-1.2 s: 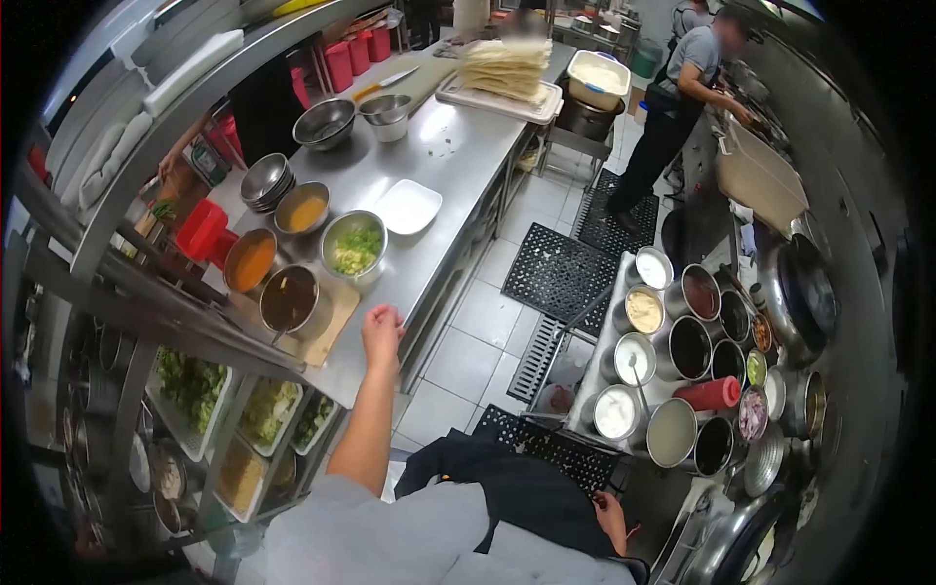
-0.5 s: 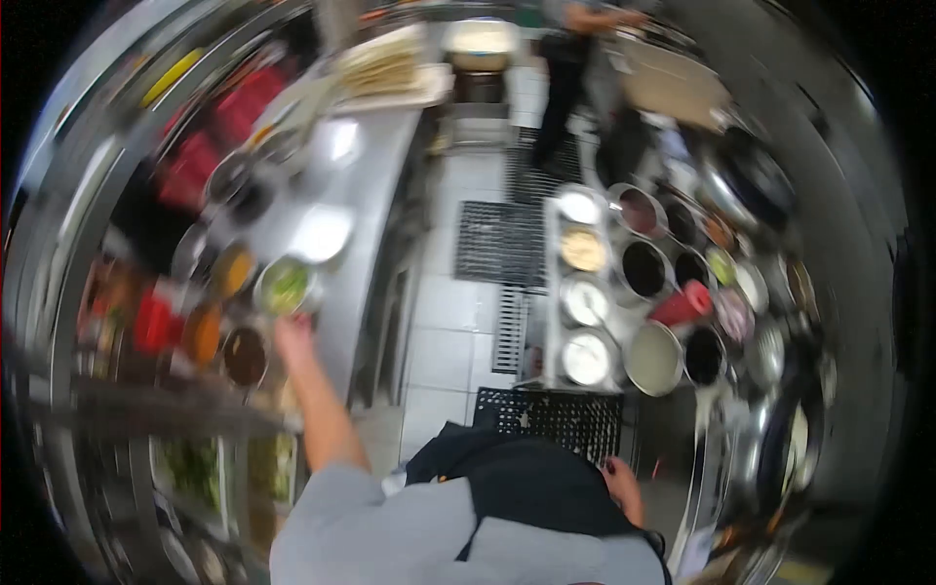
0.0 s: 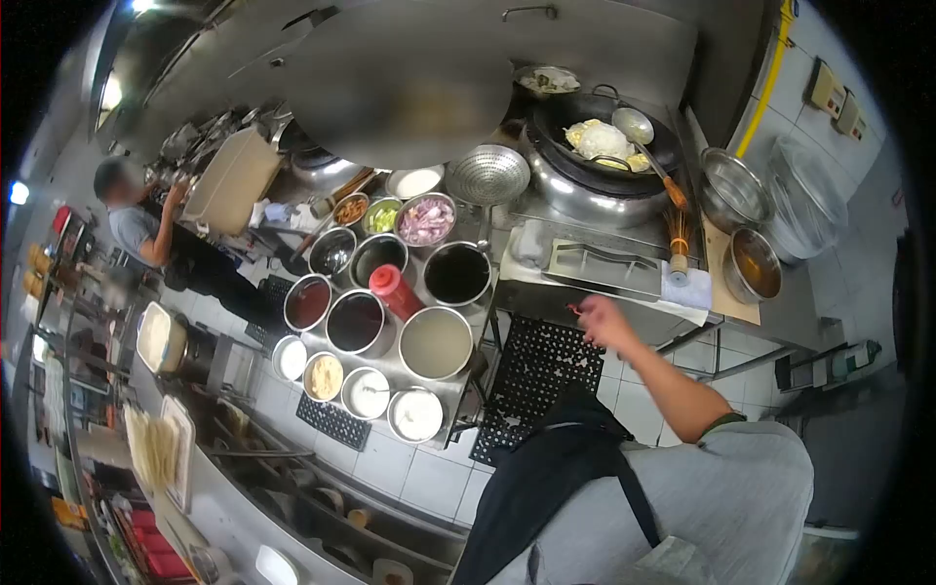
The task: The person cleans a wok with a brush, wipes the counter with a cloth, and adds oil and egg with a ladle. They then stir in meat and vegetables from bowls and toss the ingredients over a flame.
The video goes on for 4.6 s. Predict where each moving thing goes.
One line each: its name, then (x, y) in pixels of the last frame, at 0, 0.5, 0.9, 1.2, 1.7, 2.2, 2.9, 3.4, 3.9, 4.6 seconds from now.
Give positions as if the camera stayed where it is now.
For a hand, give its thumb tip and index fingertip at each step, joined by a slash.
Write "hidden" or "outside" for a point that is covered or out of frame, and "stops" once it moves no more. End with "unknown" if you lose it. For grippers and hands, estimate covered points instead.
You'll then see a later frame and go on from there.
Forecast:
small steel vegetable bowl: (320, 522) (385, 261) (573, 98) (622, 92) (577, 80) (276, 334) (226, 524) hidden hidden hidden
long ladle with wooden handle: (651, 156) (668, 92) (650, 72) (691, 69) (673, 66) (642, 111) (657, 142) (674, 90) (668, 84) (661, 71)
left hand: (309, 573)/(302, 572) (396, 321)/(395, 313) (557, 117)/(557, 121) (607, 110)/(604, 107) (569, 105)/(568, 111) (308, 366)/(310, 366) (238, 515)/(232, 505) (559, 237)/(554, 226) (643, 173)/(633, 168) (619, 187)/(613, 184)
right hand: (584, 322)/(587, 313) (672, 52)/(672, 67) (632, 17)/(640, 30) (673, 22)/(683, 39) (663, 18)/(670, 32) (663, 51)/(654, 51) (678, 112)/(673, 110) (686, 34)/(689, 50) (673, 25)/(674, 35) (663, 30)/(674, 46)

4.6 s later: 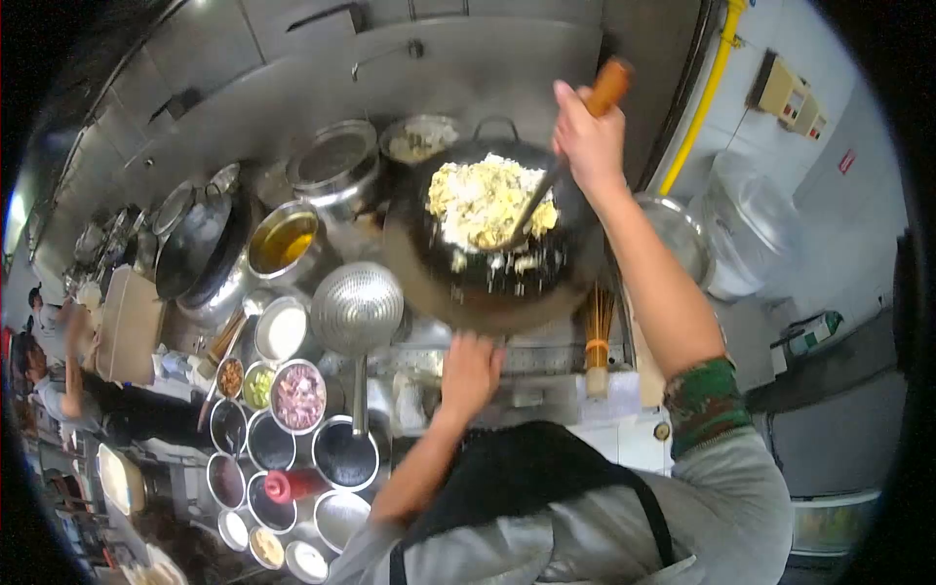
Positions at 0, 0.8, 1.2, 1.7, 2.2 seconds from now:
long ladle with wooden handle: (554, 173) (499, 152) (501, 145) (527, 161) (573, 187)
large black wok: (494, 237) (479, 217) (479, 217) (492, 223) (493, 267)
left hand: (502, 348)/(493, 347) (506, 434)/(498, 430) (504, 434)/(497, 431) (505, 312)/(493, 291) (507, 389)/(497, 383)
right hand: (558, 84)/(578, 113) (494, 61)/(510, 78) (475, 54)/(495, 68) (534, 71)/(546, 87) (594, 70)/(607, 91)

